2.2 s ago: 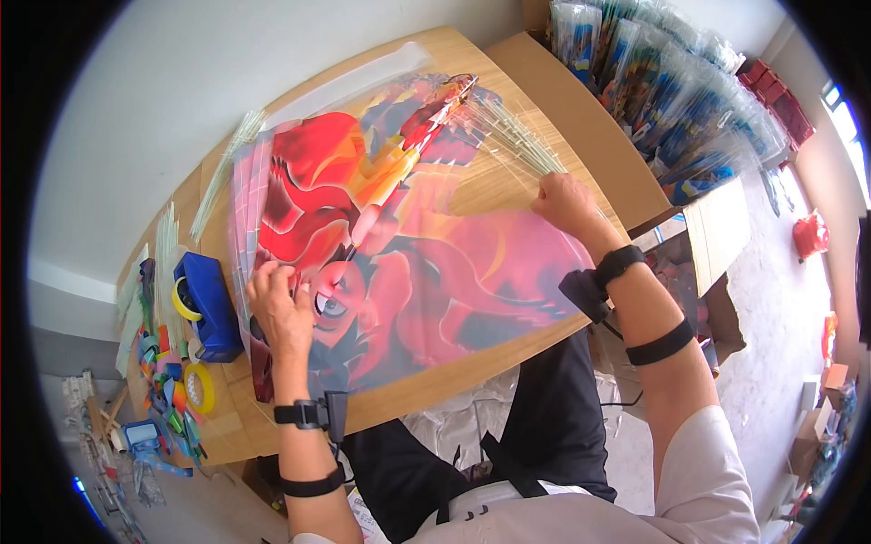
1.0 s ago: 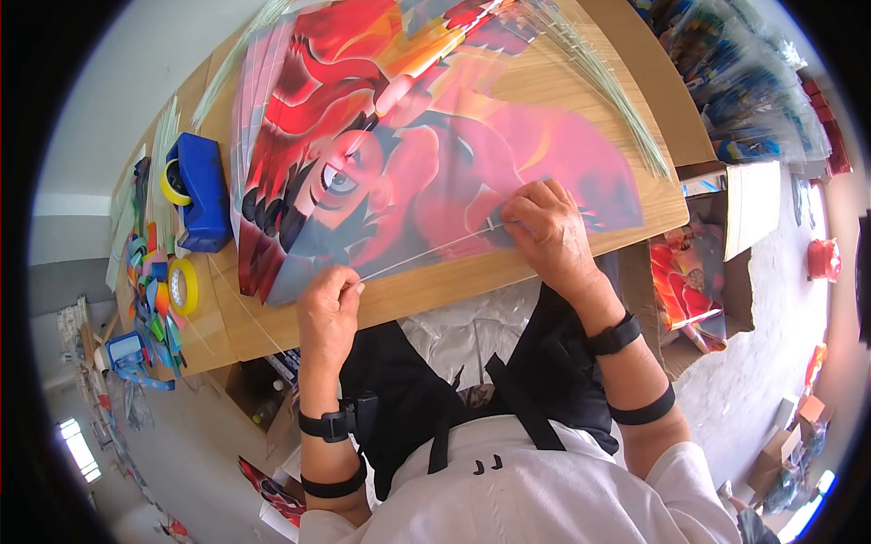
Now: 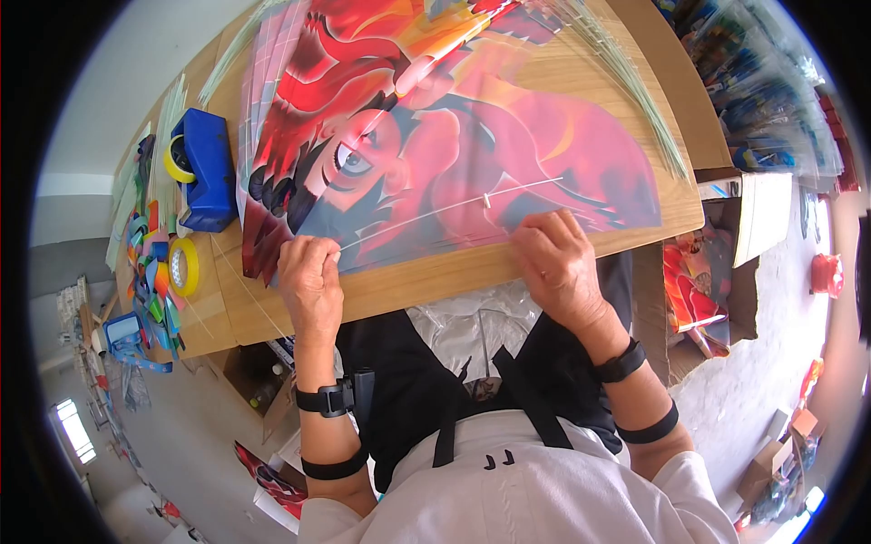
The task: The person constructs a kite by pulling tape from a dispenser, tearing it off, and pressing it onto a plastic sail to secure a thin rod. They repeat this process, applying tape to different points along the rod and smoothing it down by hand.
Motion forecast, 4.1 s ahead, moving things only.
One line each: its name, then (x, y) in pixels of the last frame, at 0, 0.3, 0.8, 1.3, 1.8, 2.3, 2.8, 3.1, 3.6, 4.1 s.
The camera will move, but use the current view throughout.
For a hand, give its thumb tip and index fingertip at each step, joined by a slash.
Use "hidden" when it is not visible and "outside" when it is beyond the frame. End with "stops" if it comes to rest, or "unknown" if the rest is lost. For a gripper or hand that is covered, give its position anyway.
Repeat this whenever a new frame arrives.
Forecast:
thin pale rod with small white connector: (452, 207) (461, 215) (482, 222) (476, 223) (480, 222) (499, 214) (494, 215) (507, 212) (519, 211) (519, 210)
left hand: (332, 258)/(333, 250) (347, 250)/(350, 243) (451, 280)/(417, 230) (451, 282)/(407, 231) (452, 283)/(409, 230) (451, 283)/(410, 229) (451, 283)/(411, 231) stops
right hand: (527, 251)/(524, 236) (522, 215)/(526, 199) (578, 207)/(579, 198) (574, 203)/(575, 201) (577, 203)/(577, 198) (482, 221)/(483, 211) (458, 232)/(460, 218) (460, 227)/(467, 220) (473, 228)/(476, 218) (474, 229)/(476, 221)

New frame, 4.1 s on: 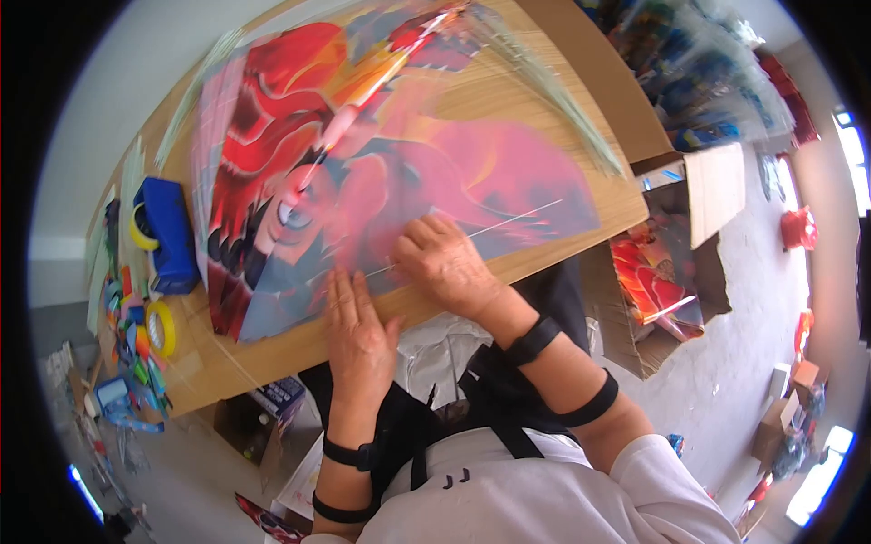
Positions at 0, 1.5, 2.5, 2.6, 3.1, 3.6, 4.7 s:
thin pale rod with small white connector: (452, 239) (433, 249) stops
long strip of clear tape: hidden hidden (249, 387) (253, 390) (248, 412) (201, 360) (239, 417)
left hand: (394, 321)/(357, 275) (389, 320)/(343, 275) (247, 388)/(253, 400) (252, 387)/(260, 397) (285, 451)/(294, 457) (139, 312)/(145, 299) (275, 482)/(278, 486)
right hand: (409, 266)/(409, 258) (399, 269)/(401, 254) (243, 386)/(250, 380) (243, 384)/(251, 379) (243, 420)/(250, 426) (237, 409)/(243, 416) (236, 400)/(243, 408)

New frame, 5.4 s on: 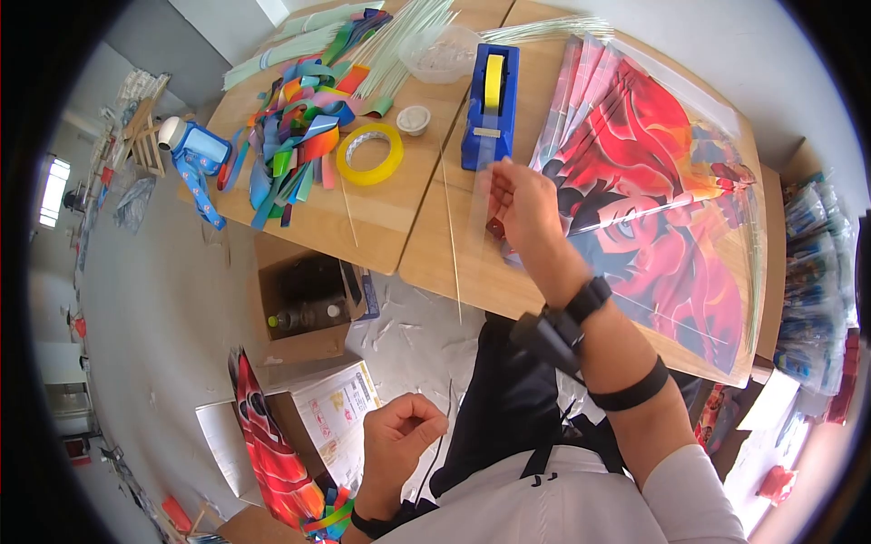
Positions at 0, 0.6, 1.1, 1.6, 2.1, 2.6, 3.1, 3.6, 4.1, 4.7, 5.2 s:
long strip of clear tape: (465, 286) (461, 279) (462, 272) (450, 275) (631, 348) (689, 354) (682, 328) (683, 328) (686, 330) stops
left hand: (444, 421)/(440, 422) (419, 422)/(418, 422) (425, 418)/(422, 418) (414, 418)/(412, 419) (502, 384)/(495, 381) (608, 326)/(605, 329) (598, 286)/(601, 281) (596, 289)/(597, 283) (588, 309)/(594, 289) (596, 318)/(602, 289) (597, 319)/(604, 291)
right hand: (494, 161)/(490, 171) (494, 154)/(494, 157) (492, 139)/(494, 145) (472, 154)/(477, 157) (738, 309)/(741, 313) (735, 365)/(735, 368) (734, 346)/(732, 350) (740, 349)/(737, 352) (738, 356)/(735, 357) stops

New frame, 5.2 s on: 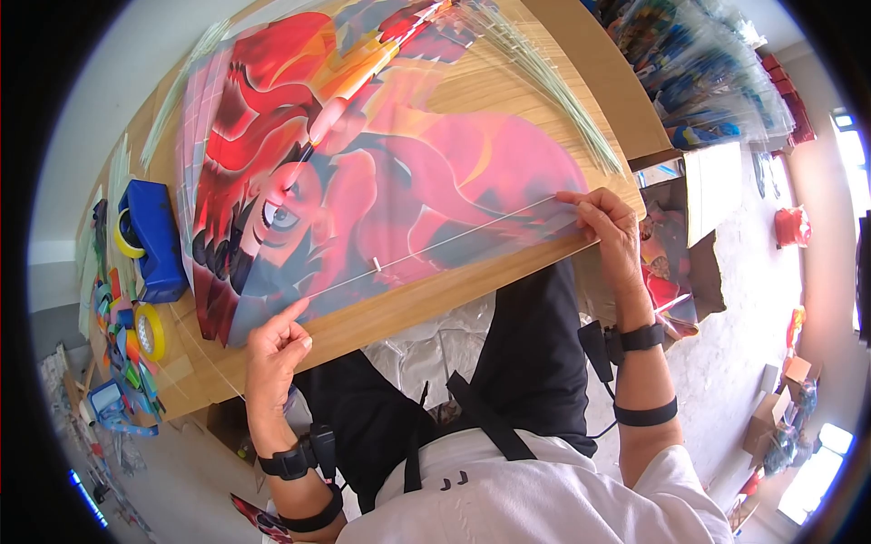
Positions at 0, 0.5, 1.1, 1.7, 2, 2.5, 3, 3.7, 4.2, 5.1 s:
left hand: (306, 343)/(304, 302) (308, 342)/(307, 301) (309, 342)/(307, 300) (295, 331)/(291, 304) (288, 311)/(282, 288) (293, 315)/(288, 294) (294, 312)/(288, 292) (295, 298)/(290, 295) (308, 297)/(300, 302) (308, 293)/(297, 303)
right hand: (584, 203)/(580, 215) (586, 201)/(580, 213) (585, 203)/(580, 216) (581, 205)/(577, 208) (571, 199)/(573, 202) (563, 197)/(572, 201) stops

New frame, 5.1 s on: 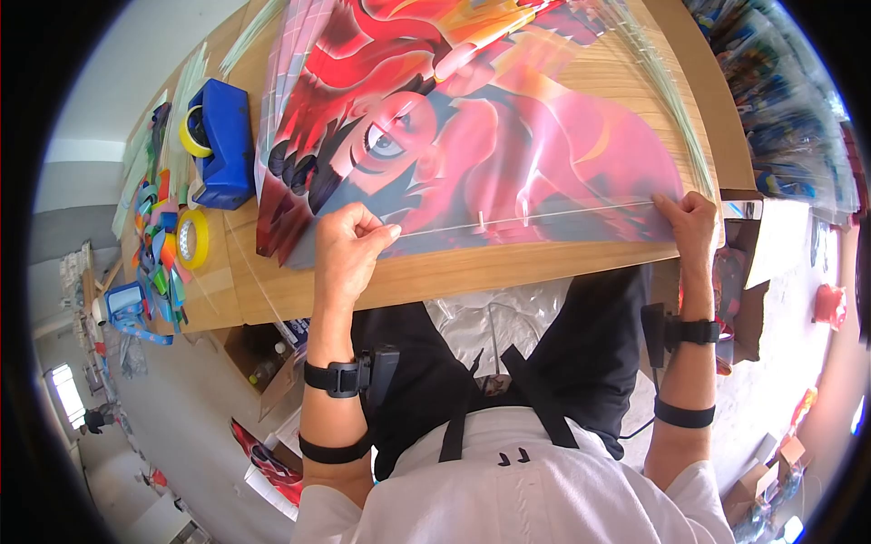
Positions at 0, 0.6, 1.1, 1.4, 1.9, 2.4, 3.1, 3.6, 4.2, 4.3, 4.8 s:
left hand: (396, 229)/(382, 237) (401, 232)/(386, 239) (396, 229)/(387, 239) (396, 236)/(389, 238) (393, 244)/(389, 238) (392, 235)/(384, 238) (401, 233)/(395, 230) stops
right hand: (658, 198)/(680, 222) (670, 197)/(681, 210) (612, 213)/(620, 183) (590, 227)/(622, 172) (584, 229)/(621, 171) (575, 206)/(624, 164) unknown

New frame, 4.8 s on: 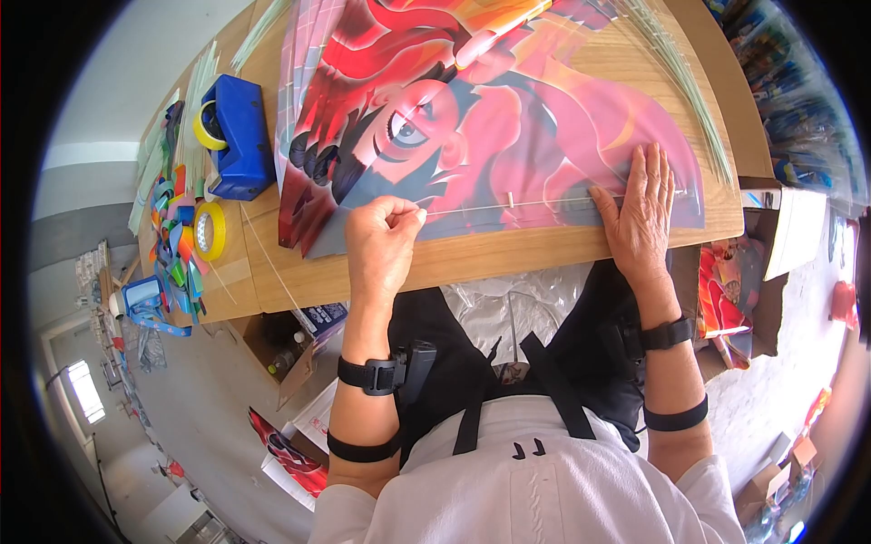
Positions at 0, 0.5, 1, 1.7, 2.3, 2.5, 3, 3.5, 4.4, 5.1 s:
thin pale rod with small white connector: (559, 200) (559, 200) (559, 200) (559, 200) (559, 200) (559, 200) (559, 200) (559, 200) (566, 204) (582, 205)
long strip of clear tape: (559, 203) (551, 199) (553, 200) (554, 204) (556, 201) (559, 202) (560, 207) (560, 199) (564, 206) (587, 211)
left hand: (420, 212)/(419, 213) (412, 214)/(412, 211) (410, 214)/(411, 211) (413, 222)/(412, 224) (412, 218)/(408, 221) (409, 218)/(409, 221) (414, 224)/(413, 228) (429, 227)/(426, 231) (440, 216)/(437, 223) (509, 188)/(496, 186)

